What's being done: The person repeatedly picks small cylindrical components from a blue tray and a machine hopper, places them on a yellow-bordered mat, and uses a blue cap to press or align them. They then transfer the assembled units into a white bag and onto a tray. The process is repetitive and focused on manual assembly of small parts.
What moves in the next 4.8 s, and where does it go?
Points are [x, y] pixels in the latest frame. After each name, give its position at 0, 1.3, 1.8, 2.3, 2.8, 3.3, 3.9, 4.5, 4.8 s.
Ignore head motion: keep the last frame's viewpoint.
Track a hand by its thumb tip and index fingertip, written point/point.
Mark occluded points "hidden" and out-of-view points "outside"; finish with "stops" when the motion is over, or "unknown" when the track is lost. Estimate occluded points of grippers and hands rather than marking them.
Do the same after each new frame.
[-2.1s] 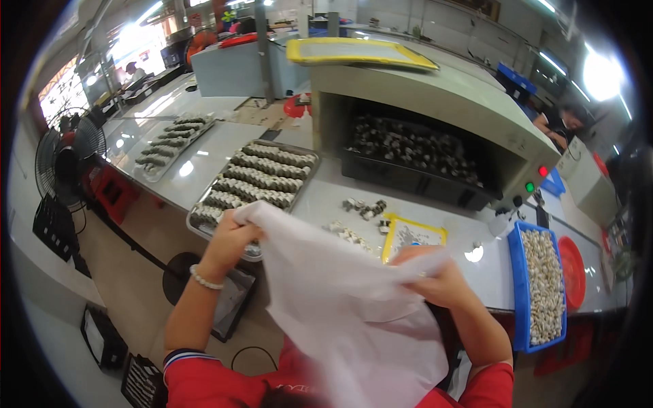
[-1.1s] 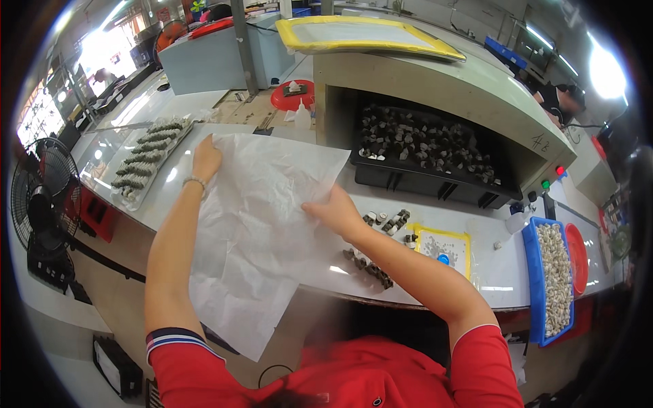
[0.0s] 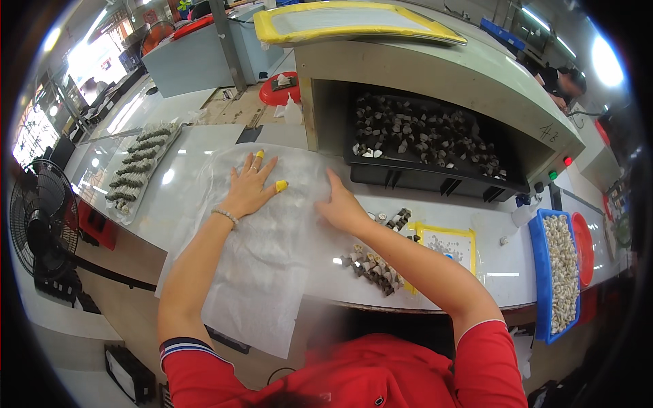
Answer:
white paper sheet: [251, 243] [264, 227] stops
left hand: [279, 187]/[273, 160] [346, 261]/[346, 249] [350, 277]/[351, 256] [350, 271]/[353, 250] [351, 269]/[351, 249] [350, 268]/[350, 249] [359, 274]/[359, 254] [367, 280]/[365, 256] [368, 280]/[364, 255]
right hand: [322, 206]/[332, 168] [396, 301]/[395, 282] [391, 293]/[391, 280] [391, 293]/[390, 280] [380, 299]/[378, 272] [379, 296]/[374, 270] [384, 295]/[384, 268] [381, 292]/[387, 274] [388, 298]/[391, 277]

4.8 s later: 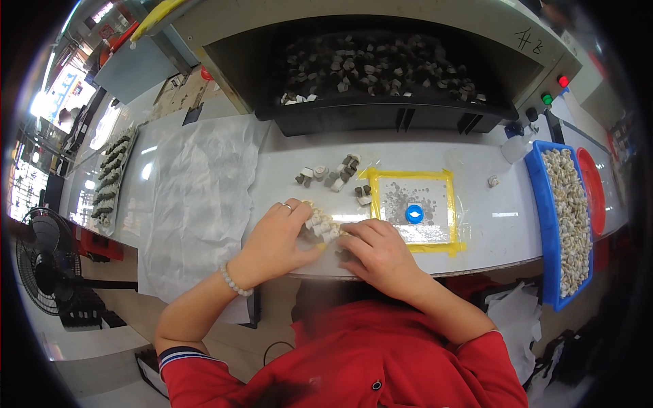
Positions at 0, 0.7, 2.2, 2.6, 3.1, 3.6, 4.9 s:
row of assembled figurines: [321, 226] [320, 226] [329, 237] [326, 227] [305, 207] [228, 132] [231, 128]
left hand: [317, 246]/[309, 217] [312, 244]/[307, 218] [327, 255]/[319, 211] [324, 247]/[314, 203] [304, 225]/[284, 180] [237, 141]/[211, 129] [236, 134]/[225, 120]
right hand: [347, 264]/[343, 241] [339, 261]/[337, 249] [381, 257]/[383, 250] [430, 254]/[432, 248] [427, 255]/[429, 248] stops

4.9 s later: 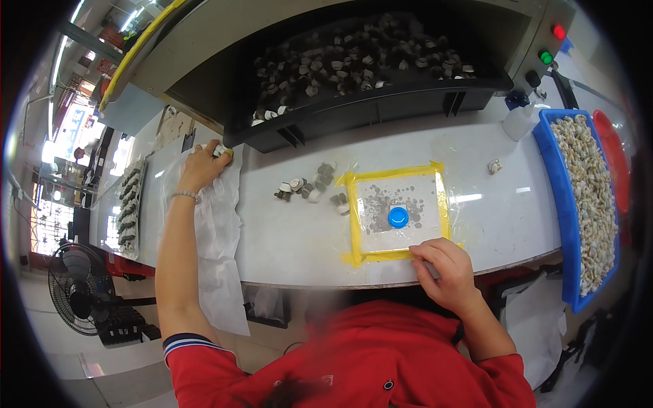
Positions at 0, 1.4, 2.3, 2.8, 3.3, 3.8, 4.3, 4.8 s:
white and brown figurine body: [340, 203] [340, 203] [340, 203] [340, 184] [340, 245] [368, 240] [365, 246] [370, 238]
white and gold figurine head: [495, 166] [495, 166] [495, 166] [495, 166] [477, 175] [435, 216] [425, 220] [400, 214]
left hand: [226, 155]/[216, 142] [230, 152]/[223, 143] [332, 206]/[337, 176] [335, 201]/[341, 176] [347, 255]/[350, 230] [372, 252]/[370, 231] [371, 253]/[374, 236] [372, 248]/[375, 228]
right hand: [419, 260]/[416, 251] [421, 258]/[419, 250] [493, 232]/[492, 225] [509, 182]/[509, 165] [484, 179]/[481, 168] [447, 224]/[439, 211] [435, 226]/[429, 211] [415, 222]/[404, 211]

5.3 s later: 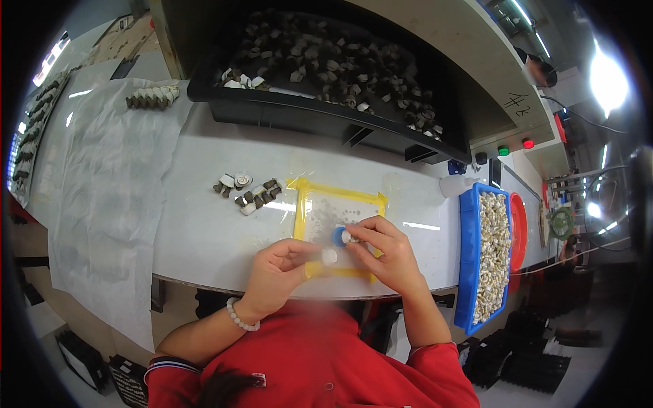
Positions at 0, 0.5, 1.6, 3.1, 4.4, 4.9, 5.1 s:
white and brown figurine body: [323, 256] [325, 257] [196, 230] stops
white and gold figurine head: [348, 237] [345, 254] [200, 212] stops
handful of white and gold figurine heads: hidden hidden hidden [512, 228] [420, 201] [421, 211] [421, 211]
white and brown figurine body: [271, 190] [271, 190] [271, 190] hidden [306, 246] [309, 251] [310, 251]
white and gold figurine head: hidden hidden hidden hidden [398, 206] [363, 228] [361, 235]
left hand: [316, 266]/[316, 250] [315, 266]/[315, 251] [177, 235]/[165, 214] [260, 199]/[275, 176] [304, 258]/[305, 232] [305, 261]/[304, 239] [305, 261]/[305, 239]
right hand: [355, 246]/[347, 227] [349, 263]/[342, 243] [489, 250]/[509, 245] [503, 224]/[508, 219] [402, 214]/[406, 203] [371, 244]/[367, 230] [367, 246]/[366, 233]

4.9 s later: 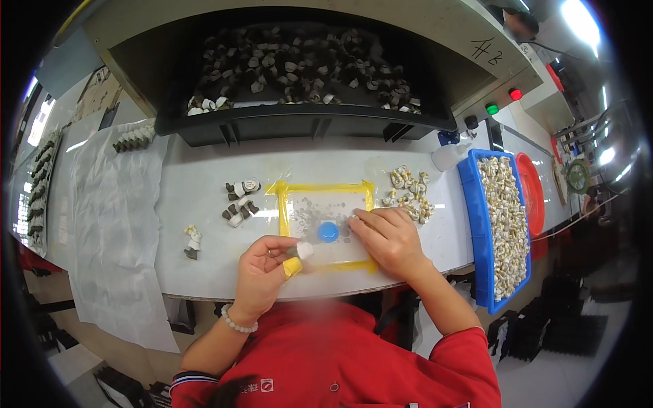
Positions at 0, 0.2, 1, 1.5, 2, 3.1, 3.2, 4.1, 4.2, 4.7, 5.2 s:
white and brown figurine body: [299, 251] [301, 251] [305, 252] [308, 252] [309, 254] [206, 257] [204, 259] hidden hidden hidden [200, 260]
white and gold figurine head: [354, 219] [353, 227] [328, 229] [330, 229] [318, 250] [206, 243] [203, 244] hidden hidden hidden [207, 245]
white and brown figurine body: [233, 217] [233, 217] [233, 217] [233, 217] [233, 217] [233, 217] [233, 217] [240, 226] [241, 227] [245, 231] [308, 250]
white and gold figurine head: hidden hidden hidden hidden hidden [388, 203] [385, 213] [360, 224] [352, 227] [333, 230] [341, 239]
left hand: [296, 262]/[293, 240] [296, 262]/[294, 240] [300, 262]/[298, 243] [302, 263]/[300, 247] [303, 264]/[303, 249] [214, 273]/[204, 258] [217, 272]/[206, 255] [232, 240]/[237, 219] [232, 242]/[239, 219] [241, 242]/[242, 221] [305, 267]/[306, 245]
right hand: [365, 234]/[357, 221] [363, 237]/[358, 224] [344, 238]/[332, 227] [346, 238]/[338, 223] [333, 260]/[322, 241] [400, 208]/[396, 199] [396, 219]/[393, 212] [369, 232]/[361, 219] [359, 233]/[352, 217] [344, 235]/[334, 226] [347, 246]/[336, 228]

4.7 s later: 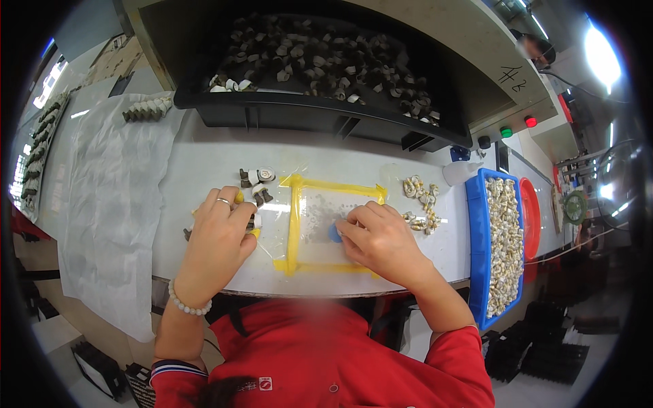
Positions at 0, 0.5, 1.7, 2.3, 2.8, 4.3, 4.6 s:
white and brown figurine body: [254, 221] [316, 247] [255, 265] [238, 255] [224, 246] stops
white and gold figurine head: [341, 231] [349, 241] [258, 251] hidden hidden [231, 230] [231, 230]
white and brown figurine body: [262, 194] [262, 194] [262, 194] [272, 208] [281, 219] [319, 255] [322, 264]
white and gold figurine head: hidden hidden hidden [373, 222] [365, 235] [335, 254] [335, 262]
left hand: [246, 232]/[251, 210] [310, 264]/[314, 242] [245, 280]/[250, 264] [271, 211]/[266, 190] [277, 233]/[284, 211] [311, 270]/[313, 251] [307, 274]/[317, 258]
right hand: [352, 237]/[344, 227] [354, 248]/[346, 228] [409, 224]/[415, 211] [381, 233]/[377, 221] [372, 245]/[371, 232] [339, 263]/[329, 244] [340, 268]/[331, 252]

